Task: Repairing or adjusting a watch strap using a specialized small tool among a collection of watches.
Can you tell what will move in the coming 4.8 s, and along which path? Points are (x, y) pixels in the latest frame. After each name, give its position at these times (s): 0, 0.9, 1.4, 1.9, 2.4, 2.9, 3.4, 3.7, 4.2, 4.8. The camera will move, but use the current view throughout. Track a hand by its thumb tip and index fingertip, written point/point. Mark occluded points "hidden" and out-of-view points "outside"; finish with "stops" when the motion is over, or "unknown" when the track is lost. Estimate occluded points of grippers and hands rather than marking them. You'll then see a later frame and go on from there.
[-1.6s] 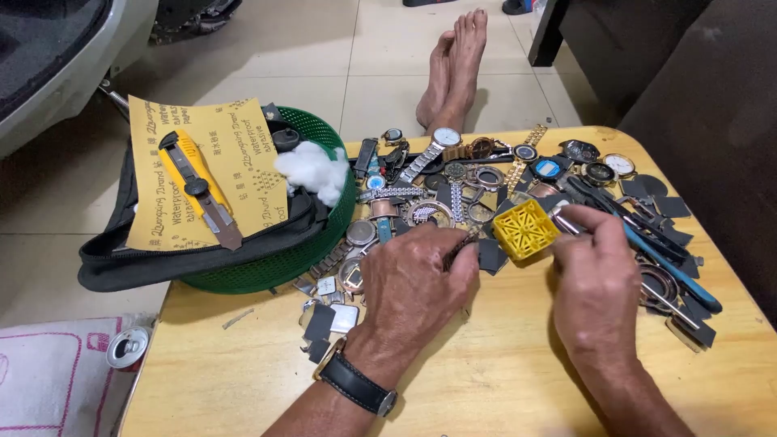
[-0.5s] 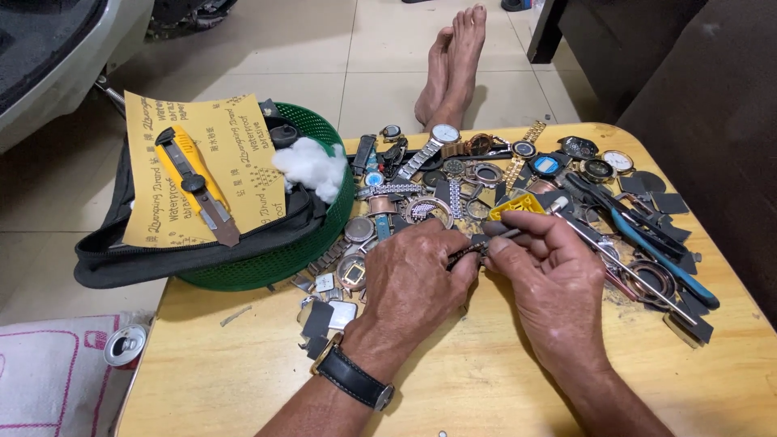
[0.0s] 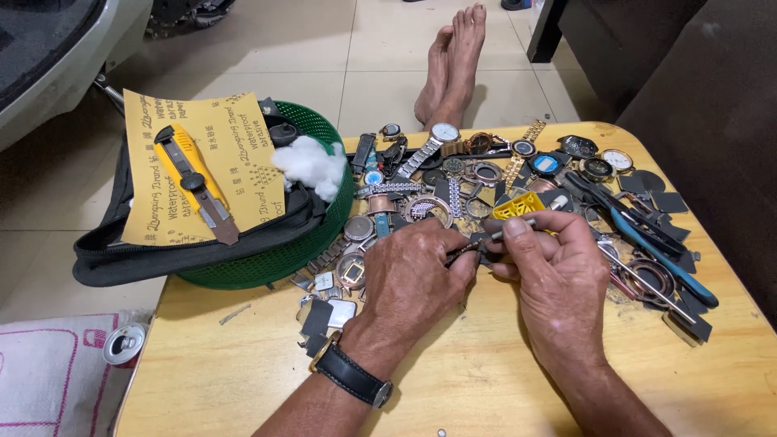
small silver pin tool: (500, 234) (511, 232) (516, 225) (513, 233) (511, 232) (511, 230) (511, 234) (511, 234) (512, 235) (518, 231)
left hand: (464, 255)/(463, 259) (471, 234)/(481, 218) (490, 271)/(477, 237) (469, 238)/(477, 222) (478, 255)/(478, 255) (482, 260)/(488, 251) (483, 260)/(487, 253) (483, 260)/(487, 253) (484, 261)/(488, 258) (481, 263)/(483, 264)
right hand: (514, 233)/(524, 219) (510, 236)/(515, 223) (507, 235)/(515, 223) (527, 225)/(522, 225) (519, 230)/(519, 223) (521, 228)/(520, 221) (525, 229)/(520, 224) (523, 229)/(522, 223) (517, 232)/(522, 226) (500, 237)/(517, 238)

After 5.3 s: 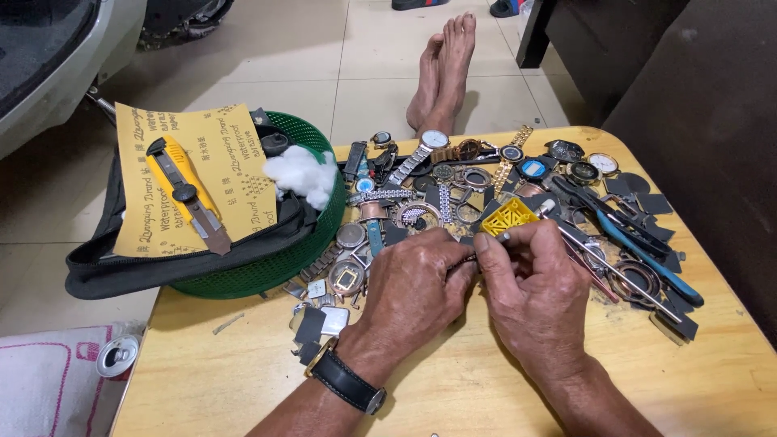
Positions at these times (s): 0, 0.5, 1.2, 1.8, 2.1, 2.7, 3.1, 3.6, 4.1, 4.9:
metal link watch strap: (465, 260) (462, 260) (455, 249) (442, 240) (431, 228) (456, 248) (453, 254) (452, 248) (459, 251) (458, 253)
small silver pin tool: (499, 239) (496, 244) (529, 233) (527, 242) (525, 247) (523, 255) (526, 249) (525, 242) (515, 236) (508, 236)
left hand: (470, 265)/(470, 269) (468, 264)/(468, 267) (467, 252)/(469, 244) (463, 243)/(463, 237) (447, 231)/(442, 225) (464, 253)/(463, 247) (467, 258)/(465, 246) (463, 254)/(464, 244) (470, 260)/(469, 252) (469, 261)/(472, 252)
right hand: (482, 243)/(500, 249) (478, 247)/(490, 257) (521, 233)/(529, 203) (469, 260)/(466, 255) (461, 267)/(481, 234) (504, 260)/(502, 231) (507, 253)/(504, 224) (508, 250)/(513, 215) (505, 241)/(509, 222) (493, 244)/(495, 227)

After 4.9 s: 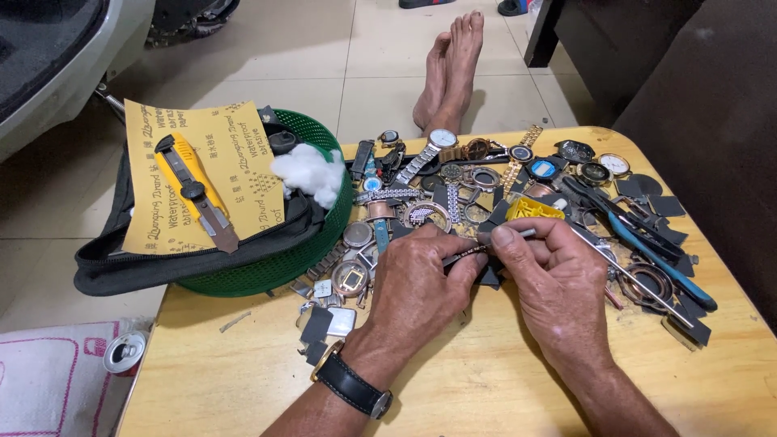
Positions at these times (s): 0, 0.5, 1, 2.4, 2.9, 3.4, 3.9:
metal link watch strap: (465, 254) (466, 254) (463, 262) (464, 256) (453, 237) (440, 230) (464, 244)
small silver pin tool: (516, 237) (516, 239) (505, 247) (501, 243) (511, 247) (519, 250) (527, 253)
left hand: (476, 261)/(480, 252) (477, 262)/(479, 255) (470, 267)/(473, 265) (469, 267)/(470, 272) (462, 231)/(460, 223) (453, 228)/(455, 229) (465, 254)/(467, 254)
right hand: (501, 244)/(503, 228) (493, 245)/(500, 235) (484, 247)/(492, 245) (479, 242)/(477, 244) (480, 253)/(477, 238) (487, 258)/(482, 255) (509, 274)/(501, 244)

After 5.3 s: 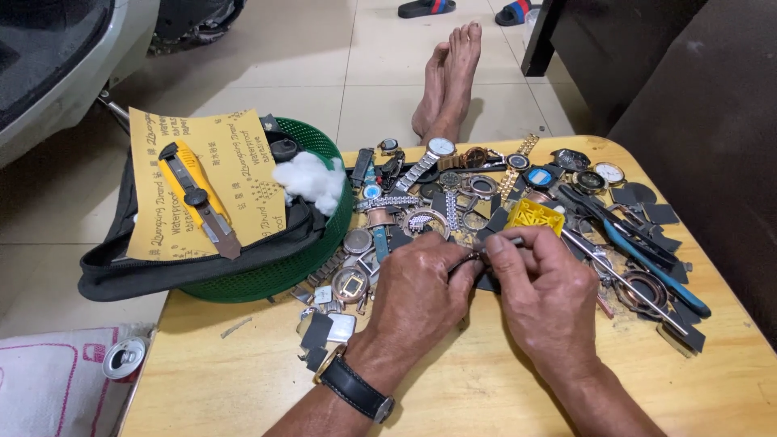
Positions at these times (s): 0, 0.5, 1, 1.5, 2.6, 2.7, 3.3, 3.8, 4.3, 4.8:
metal link watch strap: (465, 259) (465, 262) (468, 263) (456, 246) (452, 248) (454, 247) (452, 243) (438, 245) (457, 247) (483, 254)
small silver pin tool: (507, 244) (498, 247) (504, 246) (490, 257) hidden hidden hidden hidden hidden hidden
left hand: (471, 268)/(474, 267) (468, 273)/(470, 272) (474, 268)/(480, 265) (470, 249)/(473, 240) (460, 255)/(463, 223) (461, 254)/(460, 216) (461, 254)/(463, 224) (434, 237)/(444, 207) (446, 262)/(459, 208) (465, 268)/(489, 225)
right hand: (493, 247)/(496, 243) (479, 250)/(484, 256) (489, 241)/(488, 249) (476, 261)/(476, 240) (487, 257)/(486, 236) (488, 258)/(483, 236) (501, 258)/(494, 229) (451, 288)/(448, 269) (452, 283)/(470, 238) (497, 249)/(495, 232)

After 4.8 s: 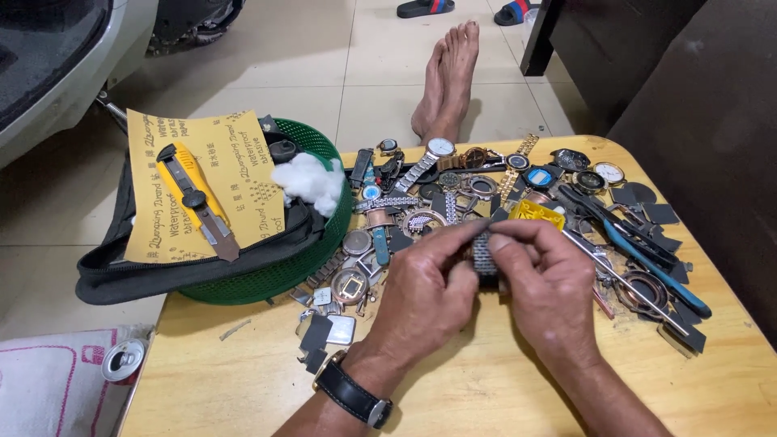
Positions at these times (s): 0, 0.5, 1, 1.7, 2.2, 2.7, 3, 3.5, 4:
metal link watch strap: (483, 254) (476, 242) (479, 255) (463, 249) (477, 261) stops
left hand: (465, 269)/(489, 225) (460, 243)/(460, 263) (492, 272)/(491, 231) (476, 256)/(475, 248) (475, 267)/(483, 257) stops
right hand: (497, 249)/(495, 232) (466, 267)/(475, 238) (508, 236)/(500, 267) (523, 238)/(531, 213) (512, 237)/(522, 220) (508, 243)/(516, 209) (529, 229)/(535, 219) (523, 234)/(535, 224) (521, 233)/(531, 225)

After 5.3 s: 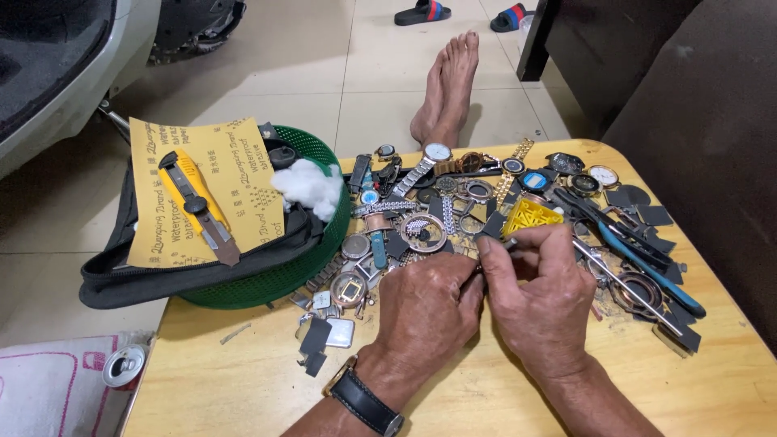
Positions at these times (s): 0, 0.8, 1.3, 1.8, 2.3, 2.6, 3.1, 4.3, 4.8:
metal link watch strap: (474, 274) (476, 269) (473, 271) (473, 273) (476, 271) (478, 270) (474, 264) (470, 257) (466, 259)
left hand: (477, 279)/(471, 286) (477, 277)/(474, 284) (476, 277)/(475, 288) (477, 279)/(468, 292) (480, 277)/(473, 290) (481, 280)/(475, 291) (479, 274)/(476, 280) (481, 262)/(484, 252) (478, 264)/(482, 252)
right hand: (486, 245)/(514, 242) (486, 242)/(514, 241) (487, 245)/(495, 256) (477, 244)/(494, 264) (483, 236)/(497, 262) (493, 234)/(496, 257) (525, 224)/(512, 241) (503, 246)/(493, 232) (495, 252)/(490, 233)

